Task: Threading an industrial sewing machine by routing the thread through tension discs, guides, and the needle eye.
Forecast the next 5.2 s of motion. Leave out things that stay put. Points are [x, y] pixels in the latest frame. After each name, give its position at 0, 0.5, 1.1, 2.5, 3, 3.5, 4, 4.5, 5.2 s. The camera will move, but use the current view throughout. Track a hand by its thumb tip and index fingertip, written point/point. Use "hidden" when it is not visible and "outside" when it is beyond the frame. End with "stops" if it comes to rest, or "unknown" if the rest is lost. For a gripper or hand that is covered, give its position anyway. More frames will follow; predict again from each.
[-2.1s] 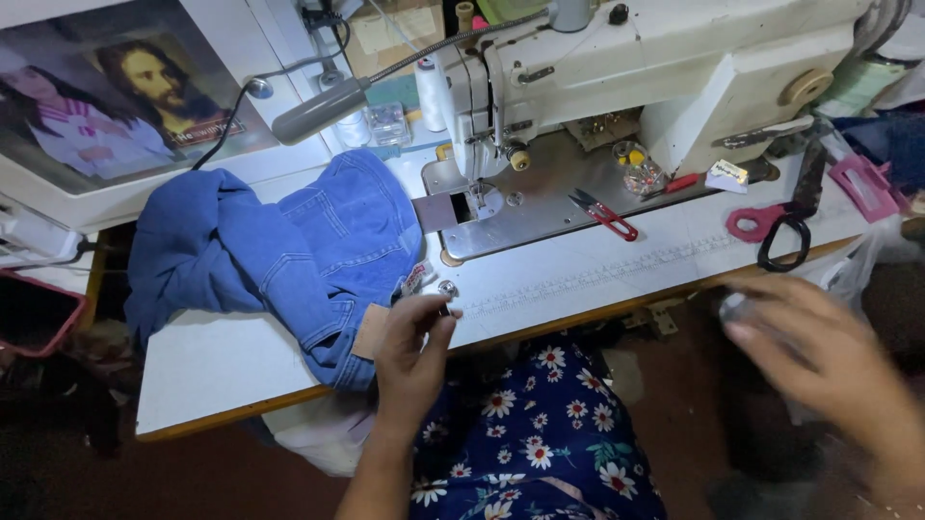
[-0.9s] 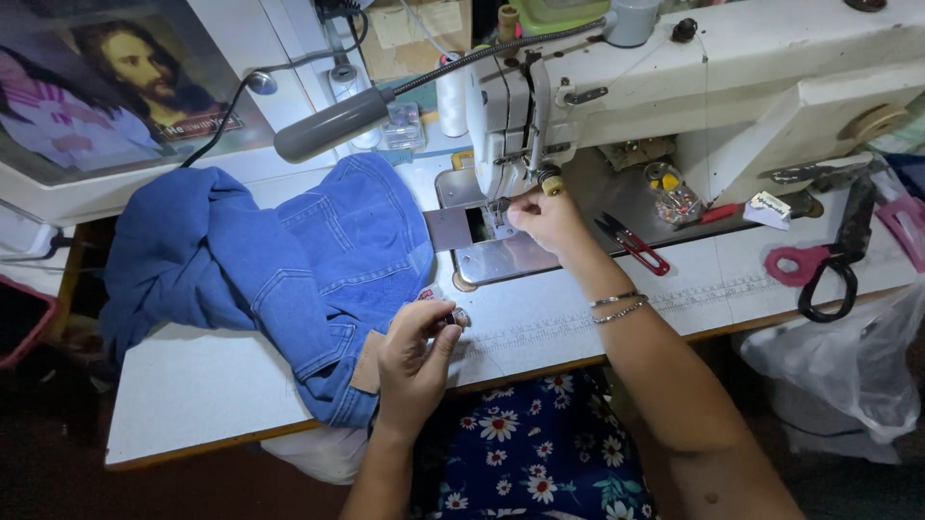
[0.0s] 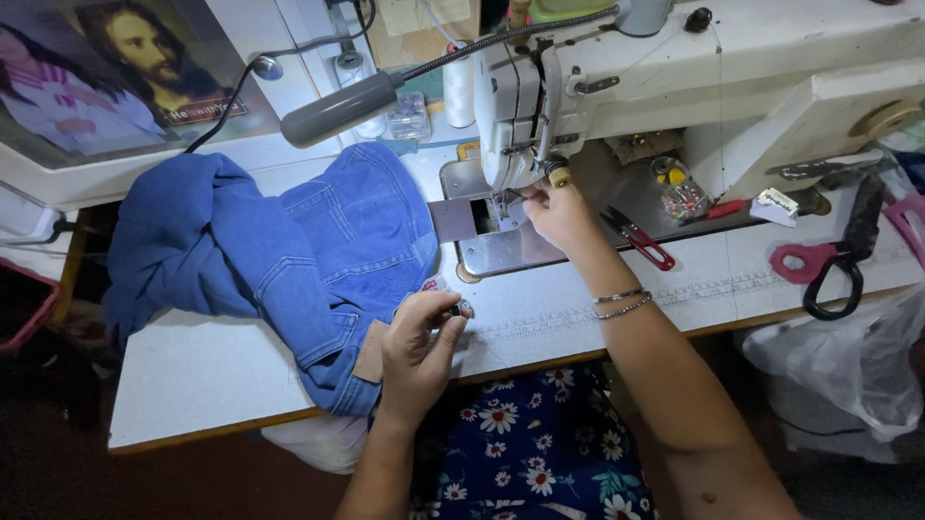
small round metal bobbin: [454, 309] [453, 306] hidden [514, 314] stops
thin white sewing thread: [516, 198] [502, 195] [514, 201] [508, 205] [505, 204] [505, 206] [503, 216] [522, 205] [518, 200]
left hand: [460, 314]/[458, 294] [458, 311]/[456, 293] [520, 319]/[517, 317] [489, 215]/[497, 208] [492, 210]/[498, 209] [480, 213]/[486, 211] [479, 211]/[485, 205] stops
right hand: [528, 207]/[525, 201] [507, 198]/[517, 196] [519, 207]/[524, 201] [520, 204]/[523, 197] [514, 200]/[523, 199] [529, 207]/[530, 202] [521, 228]/[521, 219] [559, 212]/[565, 203] [549, 192]/[556, 203]

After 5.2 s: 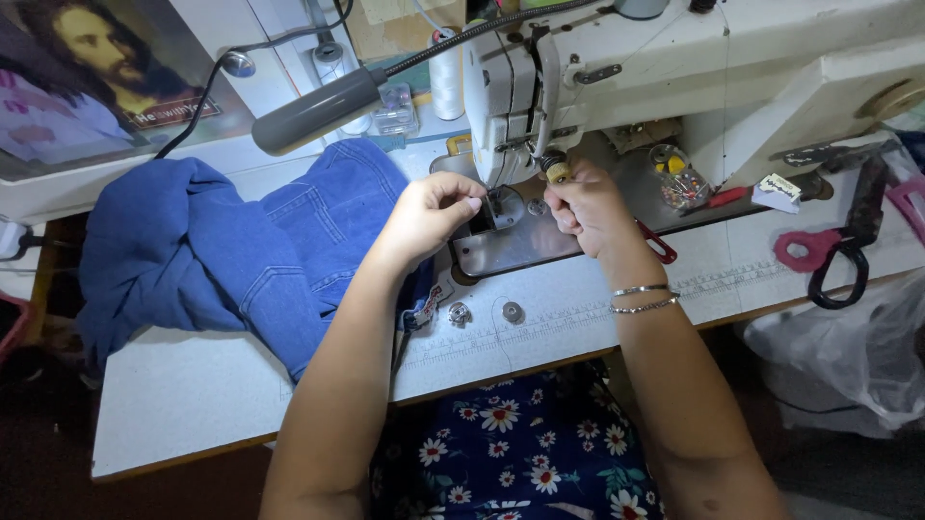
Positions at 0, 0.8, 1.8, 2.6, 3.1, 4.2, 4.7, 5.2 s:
thin white sewing thread: [515, 192] [501, 189] [486, 184] [479, 184] [482, 185] [495, 199] stops
left hand: [477, 203]/[483, 193] [490, 205]/[499, 158] [465, 174]/[466, 175] [455, 176]/[456, 180] [457, 177]/[458, 180] [469, 201]/[474, 190] [479, 206]/[483, 188] [476, 202]/[482, 187]
right hand: [546, 182]/[554, 193] [495, 190]/[519, 172] [507, 192]/[516, 180] [509, 190]/[522, 195] [506, 190]/[517, 190] [523, 217]/[528, 211] [485, 188]/[494, 181] [498, 192]/[508, 175]

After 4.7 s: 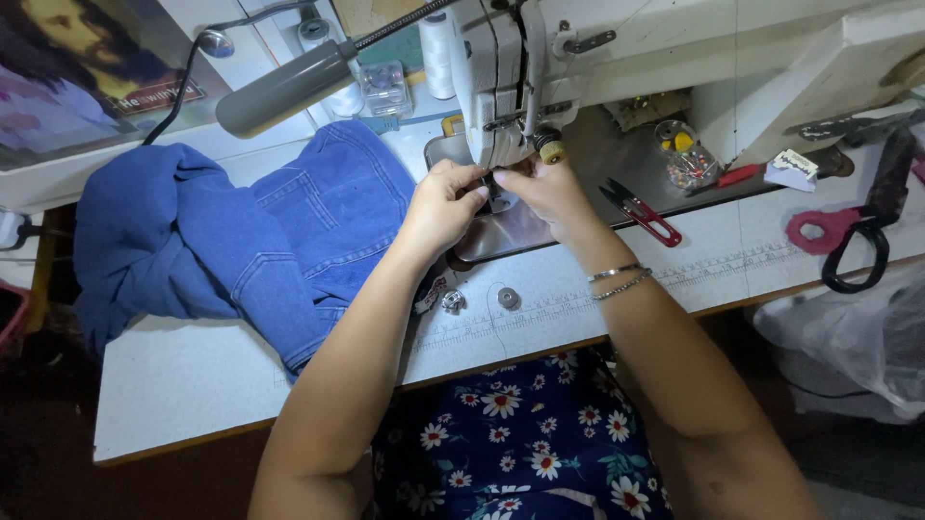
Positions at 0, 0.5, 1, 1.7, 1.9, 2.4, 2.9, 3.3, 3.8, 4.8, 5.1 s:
thin white sewing thread: [490, 179] [494, 178] [502, 178] [515, 242] [522, 227] [507, 195] [505, 184] [496, 182] [500, 180] [515, 178] [525, 178]
left hand: [483, 190]/[487, 170] [479, 186]/[485, 170] [473, 183]/[480, 171] [507, 240]/[515, 231] [507, 241]/[506, 240] [506, 240]/[503, 243] [475, 205]/[463, 211] [481, 198]/[479, 186] [485, 194]/[485, 182] [510, 193]/[513, 140] [531, 201]/[523, 127]
right hand: [488, 171]/[498, 163] [502, 175]/[513, 157] [537, 148]/[531, 165] [524, 255]/[518, 260] [540, 212]/[535, 219] [513, 177]/[522, 150] [529, 161]/[527, 164] [506, 174]/[513, 149] [508, 180]/[522, 154] [517, 162]/[519, 163] [520, 161]/[523, 165]

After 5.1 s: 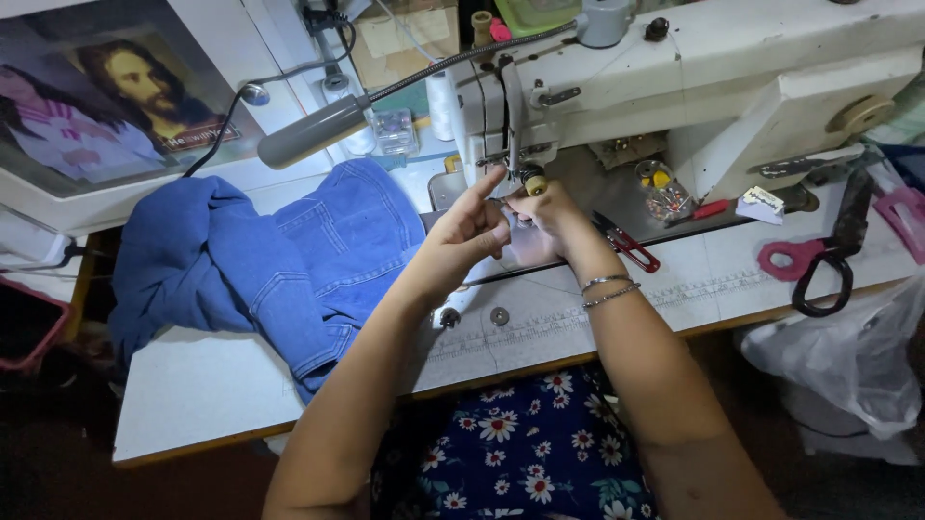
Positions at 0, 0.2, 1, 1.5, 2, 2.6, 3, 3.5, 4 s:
thin white sewing thread: [507, 214] [506, 210] [485, 209] [485, 208] [473, 208] [468, 204] [478, 211] [486, 224] [489, 225]
left hand: [506, 232]/[500, 171] [507, 221]/[502, 171] [468, 220]/[483, 210] [459, 211]/[472, 207] [436, 199]/[445, 195] [417, 191]/[421, 194] [445, 203]/[442, 204] [463, 232]/[467, 231] [479, 231]/[484, 231]
right hand: [506, 199]/[509, 202] [504, 200]/[506, 202] [490, 206]/[502, 207] [499, 216]/[504, 219] [500, 228]/[504, 213] [515, 219]/[518, 221] [512, 226]/[510, 229] [510, 227]/[498, 223] [501, 224]/[484, 209]

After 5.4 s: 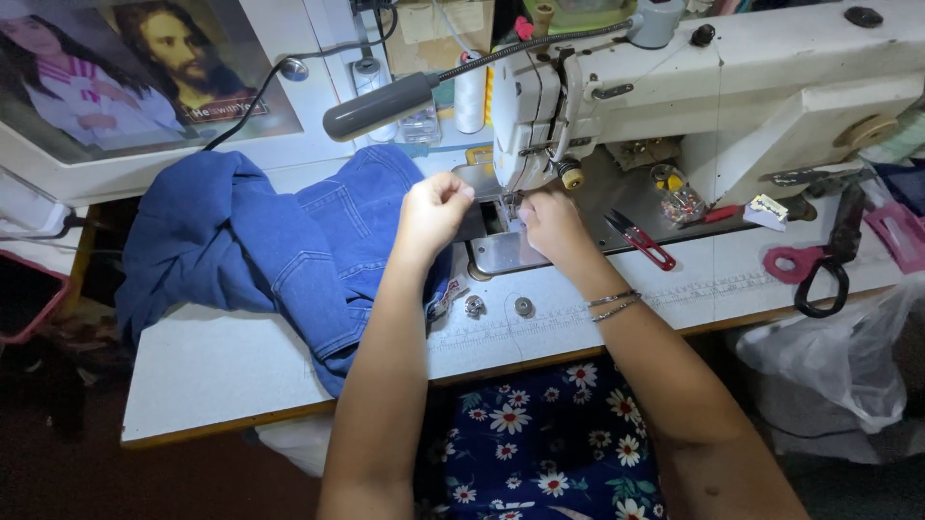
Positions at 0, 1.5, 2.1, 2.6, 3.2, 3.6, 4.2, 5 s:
thin white sewing thread: [497, 199] [531, 200] [543, 253] [586, 280] [637, 320] [658, 355] [673, 366] [518, 190]
left hand: [470, 192]/[471, 195] [514, 194]/[518, 191] [508, 265]/[514, 258] [520, 275]/[522, 265] [520, 242]/[524, 242] [553, 268]/[542, 276] [542, 274]/[531, 279] [523, 198]/[527, 184]
right hand: [524, 211]/[529, 212] [561, 221]/[564, 223] [569, 241]/[576, 245] [644, 300]/[651, 309] [755, 398]/[759, 407] [776, 438]/[780, 450] [819, 469]/[812, 479] outside/[867, 518]

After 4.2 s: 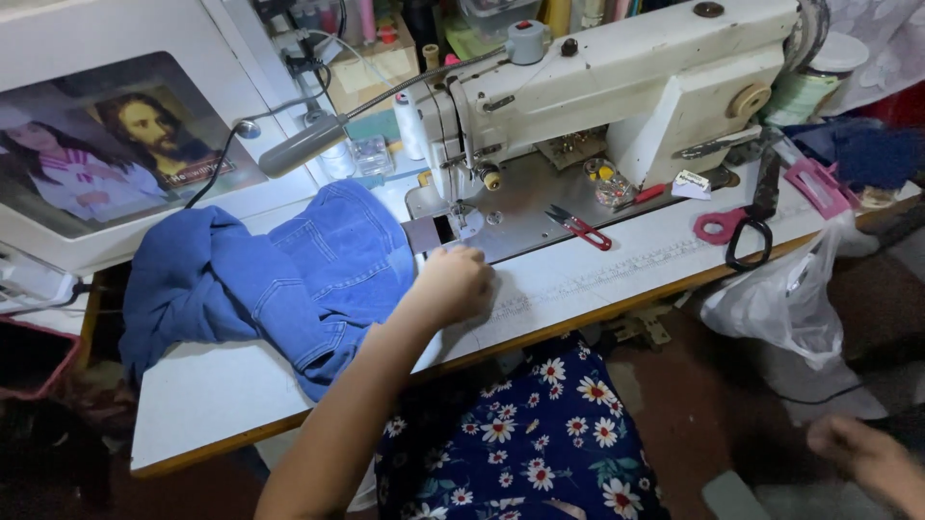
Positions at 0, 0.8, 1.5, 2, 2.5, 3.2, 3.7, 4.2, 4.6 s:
thin white sewing thread: [636, 351] [462, 208] [476, 246] [471, 248] [453, 226] [458, 222] [458, 227] [473, 232] [486, 249]
left hand: [488, 280]/[480, 287] [453, 213]/[457, 201] [467, 256]/[471, 248] [466, 255]/[467, 252] [443, 219]/[448, 220] [439, 213]/[447, 218] [454, 227]/[456, 226] [446, 218]/[451, 200] [468, 258]/[462, 251]
right hand: [807, 434]/[803, 446] [879, 485]/[860, 477] unknown

